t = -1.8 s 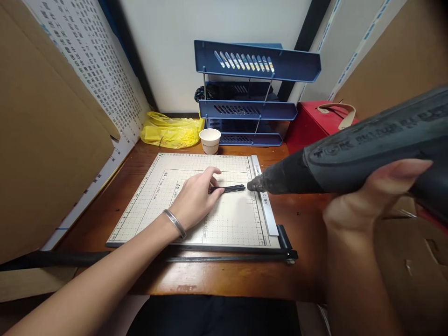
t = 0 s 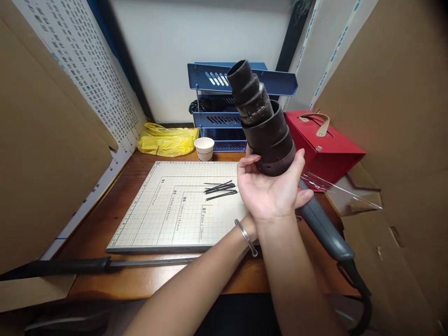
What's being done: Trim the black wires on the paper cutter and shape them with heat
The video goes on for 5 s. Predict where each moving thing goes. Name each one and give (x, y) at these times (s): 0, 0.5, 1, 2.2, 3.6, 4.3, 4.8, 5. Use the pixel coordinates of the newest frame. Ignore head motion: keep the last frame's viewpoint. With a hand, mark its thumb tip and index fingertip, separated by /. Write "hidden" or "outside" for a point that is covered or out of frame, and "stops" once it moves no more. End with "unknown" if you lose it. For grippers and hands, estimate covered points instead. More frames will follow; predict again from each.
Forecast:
black and gray heat gun: (277, 161) (290, 158) (295, 157) stops
bunch of short black wires: (221, 190) (221, 190) (224, 191) (220, 214) (225, 215) stops
right hand: (302, 150)/(277, 148) (310, 150)/(281, 138) (309, 160)/(282, 144) (249, 186)/(242, 183) (239, 207)/(235, 211) (240, 207)/(237, 213) (242, 209)/(241, 215) (243, 210)/(242, 216)

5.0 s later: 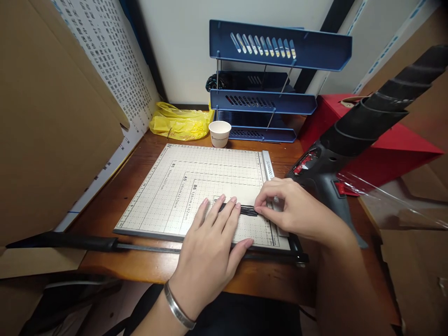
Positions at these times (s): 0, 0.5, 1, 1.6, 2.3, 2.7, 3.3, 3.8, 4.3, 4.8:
bunch of short black wires: (242, 210) (243, 209) (242, 209) (242, 208) (242, 208) (242, 208) (227, 204) (230, 210) (229, 217) (229, 215)
left hand: (251, 239)/(243, 205) (249, 242)/(244, 207) (240, 209)/(241, 211) (241, 207)/(239, 209) (243, 206)/(241, 209) (242, 203)/(241, 208) (228, 208)/(223, 213) (229, 219)/(225, 221) (232, 245)/(223, 226) (228, 225)/(223, 224)
right hand: (259, 207)/(258, 213) (262, 207)/(259, 213) (264, 204)/(260, 209) (263, 204)/(259, 209) (257, 203)/(256, 210) (256, 204)/(254, 208) (250, 206)/(251, 211) (243, 201)/(240, 203) (240, 200)/(229, 198) (240, 201)/(244, 207)

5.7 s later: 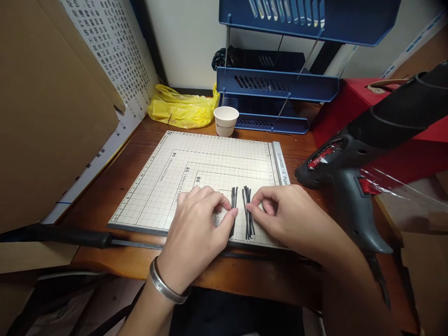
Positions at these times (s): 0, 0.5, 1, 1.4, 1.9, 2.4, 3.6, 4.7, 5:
left hand: (234, 209)/(228, 214) (243, 212)/(228, 212) (243, 212)/(229, 213) (246, 214)/(229, 212) (243, 210)/(228, 212) (242, 210)/(228, 212) (240, 211)/(230, 212) (244, 213)/(229, 212) (238, 210)/(230, 212)
right hand: (250, 206)/(257, 215) (253, 206)/(255, 216) (256, 207)/(259, 216) (267, 205)/(269, 213) (253, 206)/(258, 213) (251, 205)/(260, 210) (249, 205)/(252, 210) stops

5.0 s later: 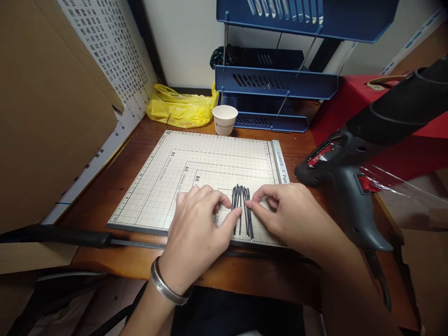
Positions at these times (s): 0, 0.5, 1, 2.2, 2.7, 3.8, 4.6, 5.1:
left hand: (237, 209)/(229, 211) (232, 209)/(229, 210) (234, 209)/(229, 210) (242, 211)/(228, 210) (240, 211)/(228, 210) (245, 212)/(229, 211) (247, 216)/(228, 211) (246, 215)/(229, 210)
right hand: (250, 202)/(253, 209) (250, 193)/(240, 180) (245, 194)/(233, 188) (254, 192)/(242, 189) (251, 192)/(238, 197) (248, 205)/(258, 210) (256, 192)/(248, 187) (253, 194)/(248, 194)

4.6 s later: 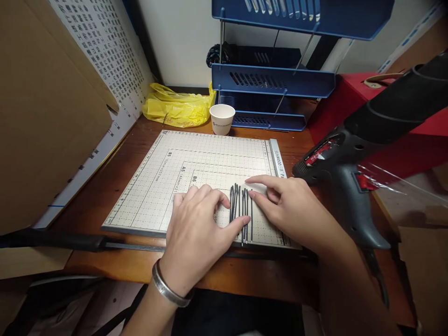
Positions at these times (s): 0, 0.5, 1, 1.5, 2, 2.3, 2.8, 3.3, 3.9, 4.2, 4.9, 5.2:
left hand: (245, 217)/(226, 211) (244, 216)/(227, 210) (246, 217)/(226, 210) (245, 216)/(226, 211) (228, 208)/(227, 212) (232, 207)/(226, 211) (222, 198)/(203, 230) (238, 212)/(224, 217) (240, 213)/(224, 215) (240, 215)/(226, 215) (233, 212)/(227, 214) (231, 213)/(227, 214)
right hand: (254, 192)/(246, 187) (251, 194)/(246, 193) (251, 194)/(247, 193) (252, 190)/(249, 192) (250, 191)/(246, 192) (247, 188)/(235, 187) (250, 187)/(237, 184) (257, 190)/(250, 190) (251, 208)/(259, 215) (249, 205)/(256, 211) (252, 192)/(237, 186) (248, 195)/(230, 192)

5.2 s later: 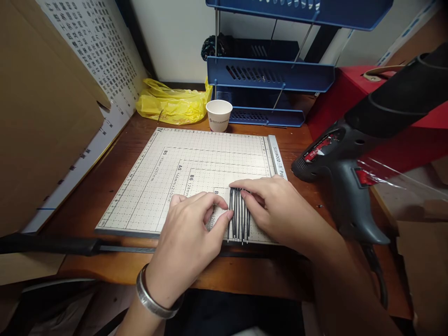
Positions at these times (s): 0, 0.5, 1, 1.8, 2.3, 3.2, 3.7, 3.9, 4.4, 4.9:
bunch of short black wires: (239, 215) (239, 215) (239, 214) (239, 217) (238, 215) (239, 214) (237, 210) (237, 208) (239, 198) (234, 187)
left hand: (229, 211)/(225, 213) (226, 211)/(226, 213) (226, 211)/(225, 212) (238, 214)/(248, 208) (235, 207)/(240, 223) (229, 200)/(225, 202) (230, 232)/(228, 214) (237, 235)/(231, 215) (229, 227)/(233, 211) (242, 189)/(247, 204)
right hand: (246, 193)/(229, 190) (241, 192)/(227, 191) (239, 191)/(229, 185) (234, 188)/(234, 187) (244, 184)/(240, 183) (250, 205)/(252, 205) (235, 212)/(252, 217) (238, 212)/(250, 217) (252, 208)/(252, 216) (243, 199)/(246, 213)

